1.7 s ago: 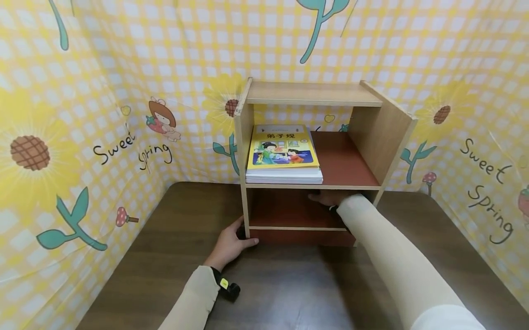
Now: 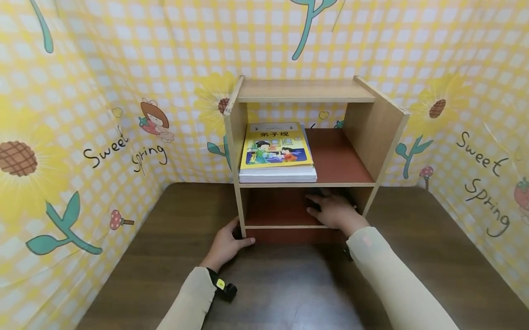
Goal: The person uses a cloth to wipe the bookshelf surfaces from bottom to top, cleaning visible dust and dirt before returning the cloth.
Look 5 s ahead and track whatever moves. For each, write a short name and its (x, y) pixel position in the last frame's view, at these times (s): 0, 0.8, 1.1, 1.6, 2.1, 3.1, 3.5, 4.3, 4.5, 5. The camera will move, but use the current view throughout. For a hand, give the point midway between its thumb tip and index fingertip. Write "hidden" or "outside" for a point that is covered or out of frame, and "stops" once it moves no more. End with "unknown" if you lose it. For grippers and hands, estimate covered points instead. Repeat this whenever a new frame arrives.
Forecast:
dark gray and yellow cloth: (317, 202) (319, 205) (318, 208) (317, 211) (317, 214) (292, 229) (275, 226) (253, 224) stops
right hand: (297, 202) (297, 213) (297, 221) (307, 222) (306, 225) (272, 217) (256, 211) (238, 198) stops

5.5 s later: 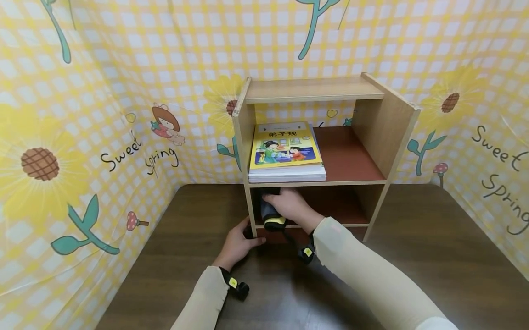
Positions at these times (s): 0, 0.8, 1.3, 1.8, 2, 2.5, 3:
right hand: (258, 188) (253, 199) (254, 198) (255, 199) (255, 200) (255, 200) (255, 194)

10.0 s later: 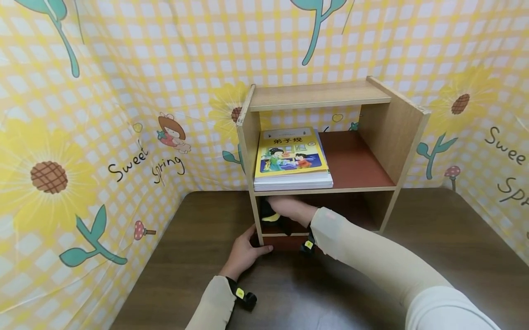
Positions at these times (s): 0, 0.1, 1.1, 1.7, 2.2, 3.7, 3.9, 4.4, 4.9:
dark gray and yellow cloth: (269, 213) (270, 213) (267, 222) (267, 225) (268, 229) (266, 227) (267, 226) (267, 220) (268, 217)
right hand: (255, 183) (255, 188) (256, 198) (257, 204) (256, 209) (258, 210) (257, 208) (258, 203) (261, 196)

